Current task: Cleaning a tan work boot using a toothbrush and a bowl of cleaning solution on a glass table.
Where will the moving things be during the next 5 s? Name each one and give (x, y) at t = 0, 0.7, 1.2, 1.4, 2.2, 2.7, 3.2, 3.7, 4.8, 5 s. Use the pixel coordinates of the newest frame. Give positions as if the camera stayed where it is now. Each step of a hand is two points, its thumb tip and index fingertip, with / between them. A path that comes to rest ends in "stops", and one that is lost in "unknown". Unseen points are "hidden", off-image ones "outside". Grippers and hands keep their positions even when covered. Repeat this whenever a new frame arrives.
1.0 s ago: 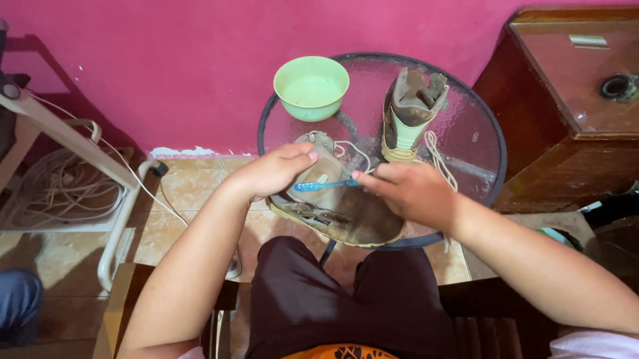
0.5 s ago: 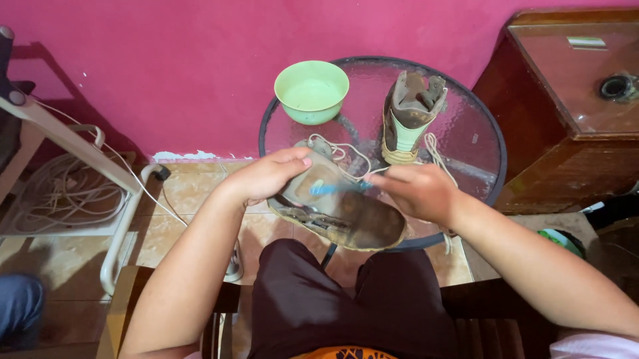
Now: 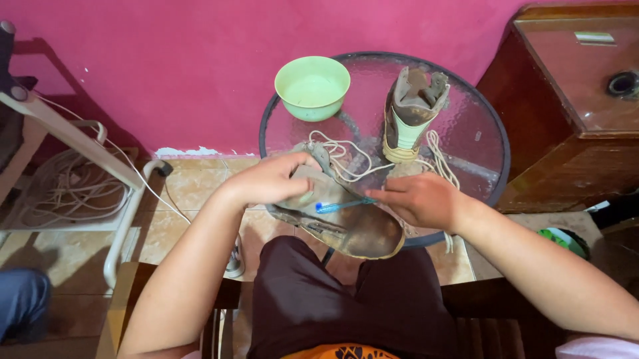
blue toothbrush: (346, 204) (342, 171) (360, 192) (365, 207) (351, 215) (377, 193) (375, 195) (370, 213) (378, 210) (382, 200)
left hand: (312, 187)/(319, 171) (315, 189)/(318, 179) (325, 182)/(329, 172) (320, 188)/(333, 166) (326, 181)/(333, 154) (326, 181)/(334, 156) (326, 183)/(334, 157) stops
right hand: (389, 197)/(371, 195) (389, 189)/(369, 178) (407, 198)/(386, 192) (411, 206)/(389, 203) (392, 220)/(371, 212) (421, 198)/(401, 192) (422, 204)/(402, 196) (415, 217)/(401, 211) (427, 228)/(426, 230) (431, 217)/(415, 208)

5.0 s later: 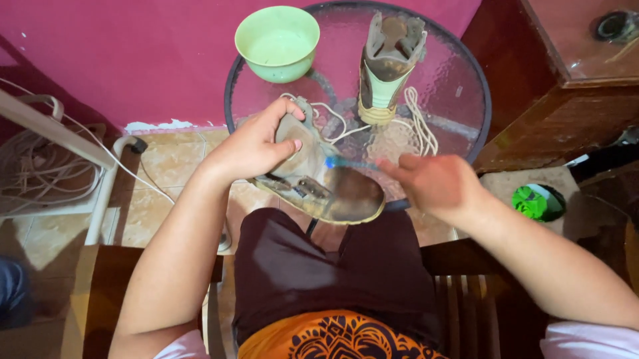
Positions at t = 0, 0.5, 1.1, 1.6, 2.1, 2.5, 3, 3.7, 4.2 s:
blue toothbrush: (354, 165) (352, 171) (358, 186) (349, 174) (350, 173) (355, 175) (356, 174) (354, 188) (359, 175)
right hand: (406, 180)/(389, 171) (399, 186)/(379, 176) (403, 193)/(398, 194) (396, 190)/(380, 178) (399, 183)/(381, 175) (401, 179)/(382, 173) (405, 174)/(379, 170) (395, 186)/(375, 185) (415, 173)/(378, 175)

